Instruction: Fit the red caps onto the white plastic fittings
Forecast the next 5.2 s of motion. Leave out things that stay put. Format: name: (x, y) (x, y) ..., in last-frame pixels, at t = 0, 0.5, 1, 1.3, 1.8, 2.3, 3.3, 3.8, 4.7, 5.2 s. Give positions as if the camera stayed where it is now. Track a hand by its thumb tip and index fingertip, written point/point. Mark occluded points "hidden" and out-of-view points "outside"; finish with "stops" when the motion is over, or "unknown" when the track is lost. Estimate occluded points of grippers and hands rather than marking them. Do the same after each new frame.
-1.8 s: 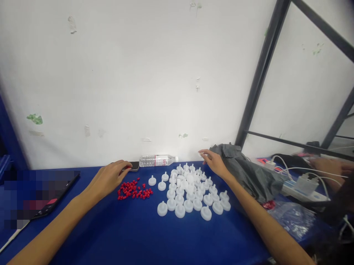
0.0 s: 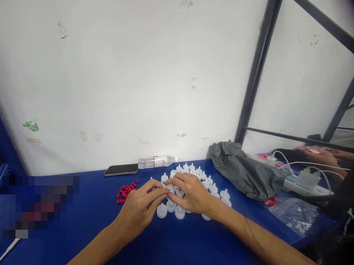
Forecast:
white plastic fitting: (170, 189) (163, 195) (164, 198) (164, 196) (163, 200) (162, 204) (139, 181) (121, 168) (113, 190) (112, 191)
left hand: (162, 195)/(170, 191) (169, 205)/(169, 179) (172, 202)/(174, 191) (173, 205)/(173, 191) (172, 211)/(175, 199) (173, 220)/(170, 215) (149, 177)/(144, 182) (124, 167)/(125, 163) (111, 188)/(116, 180) (121, 192)/(114, 195)
right hand: (167, 193)/(166, 186) (168, 200)/(161, 193) (167, 202)/(163, 194) (167, 205)/(162, 199) (166, 209)/(162, 203) (168, 208)/(162, 209) (165, 201)/(161, 194) (162, 216)/(160, 209) (162, 219)/(157, 206) (162, 219)/(158, 209)

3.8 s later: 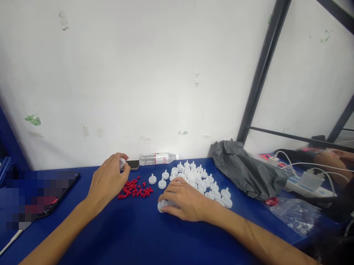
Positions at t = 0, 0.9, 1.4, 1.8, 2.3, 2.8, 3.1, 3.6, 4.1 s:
white plastic fitting: (122, 163) (113, 186) stops
white plastic fitting: (162, 206) (161, 207) (161, 207) (162, 205) (166, 190) (167, 190) (167, 189) stops
left hand: (125, 163)/(126, 159) (112, 184)/(117, 176) (121, 188)/(115, 191) (121, 182)/(119, 186) (150, 177)/(145, 189) (159, 184)/(156, 193) (161, 187)/(157, 192) (160, 187)/(157, 189) (159, 189)/(157, 192)
right hand: (162, 212)/(160, 205) (162, 215)/(157, 203) (163, 215)/(158, 205) (163, 213)/(159, 202) (165, 197)/(161, 184) (165, 197)/(162, 183) (166, 194)/(163, 181) stops

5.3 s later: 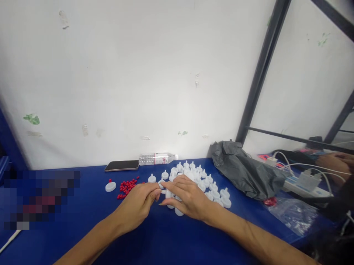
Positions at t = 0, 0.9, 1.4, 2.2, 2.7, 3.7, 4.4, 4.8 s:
white plastic fitting: (164, 193) (107, 198) hidden hidden (108, 195) stops
white plastic fitting: hidden (171, 192) (167, 189) (159, 208) (163, 200) (167, 189) stops
left hand: (160, 188)/(155, 203) (110, 185)/(105, 190) (114, 196)/(119, 194) (142, 191)/(141, 195) (149, 205)/(151, 206) (156, 189)/(162, 191) (155, 188)/(157, 193) (154, 191)/(154, 203)
right hand: (163, 206)/(160, 185) (172, 188)/(171, 190) (169, 186)/(167, 185) (159, 220)/(155, 206) (163, 207)/(158, 196) (165, 196)/(162, 183) (164, 198)/(160, 183) (163, 201)/(159, 185)

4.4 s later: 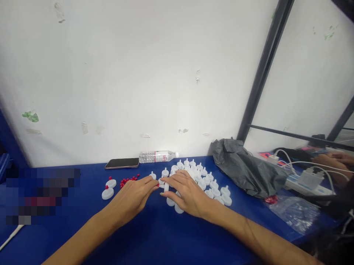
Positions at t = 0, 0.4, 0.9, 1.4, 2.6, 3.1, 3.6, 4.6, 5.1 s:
white plastic fitting: (166, 188) (166, 189) (146, 191) (114, 204) hidden hidden (109, 203) stops
white plastic fitting: (170, 201) (170, 201) (170, 201) (170, 201) (167, 192) (168, 189) (168, 189) (169, 189) (147, 192)
small red cap: (158, 186) hidden hidden hidden hidden hidden (109, 197) stops
left hand: (155, 186)/(157, 190) (155, 188)/(154, 200) (147, 179)/(141, 188) (110, 195)/(112, 196) (155, 185)/(158, 188) (160, 187)/(161, 189) (162, 187)/(162, 190) (161, 189)/(158, 204) (145, 181)/(140, 189)
right hand: (165, 195)/(161, 181) (164, 198)/(159, 183) (168, 188)/(162, 181) (167, 193)/(166, 194) (167, 199)/(160, 184) (165, 198)/(161, 179) (166, 198)/(161, 180) (165, 201)/(171, 197) (173, 179)/(170, 177)

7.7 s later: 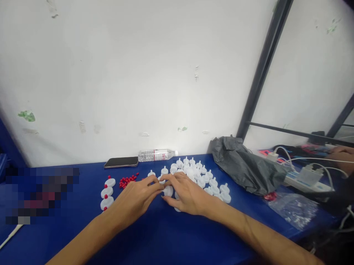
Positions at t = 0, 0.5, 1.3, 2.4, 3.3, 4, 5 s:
white plastic fitting: (168, 191) (167, 187) (166, 190) (166, 192) (145, 197) (98, 223) (91, 223)
white plastic fitting: (178, 208) (178, 208) (178, 208) (178, 208) (178, 208) (178, 208) (171, 207)
left hand: (159, 190)/(165, 190) (159, 186)/(160, 188) (154, 189)/(155, 197) (155, 195)/(155, 206) (144, 188)/(143, 196) (116, 210)/(114, 206) (125, 188)/(125, 193)
right hand: (165, 199)/(159, 182) (163, 199)/(164, 183) (165, 199)/(161, 185) (165, 202)/(161, 197) (166, 189)/(164, 179) (164, 197)/(166, 192) (162, 218)/(169, 205)

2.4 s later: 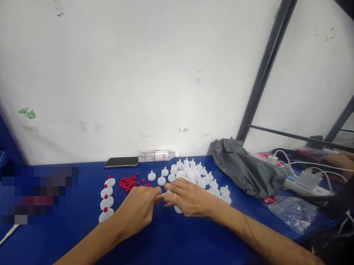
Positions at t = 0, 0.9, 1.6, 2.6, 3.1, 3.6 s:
white plastic fitting: (168, 194) (146, 198) (98, 223) (91, 223) (91, 223) hidden
white plastic fitting: (178, 209) (178, 209) (178, 209) (172, 208) (170, 208) (165, 198)
left hand: (156, 196)/(156, 207) (145, 189)/(144, 197) (116, 210)/(115, 206) (126, 189)/(125, 193) (125, 190)/(127, 192) (141, 190)/(140, 194)
right hand: (167, 204)/(162, 198) (167, 190)/(165, 180) (165, 199)/(167, 193) (163, 220)/(170, 206) (164, 218)/(163, 206) (166, 205)/(154, 195)

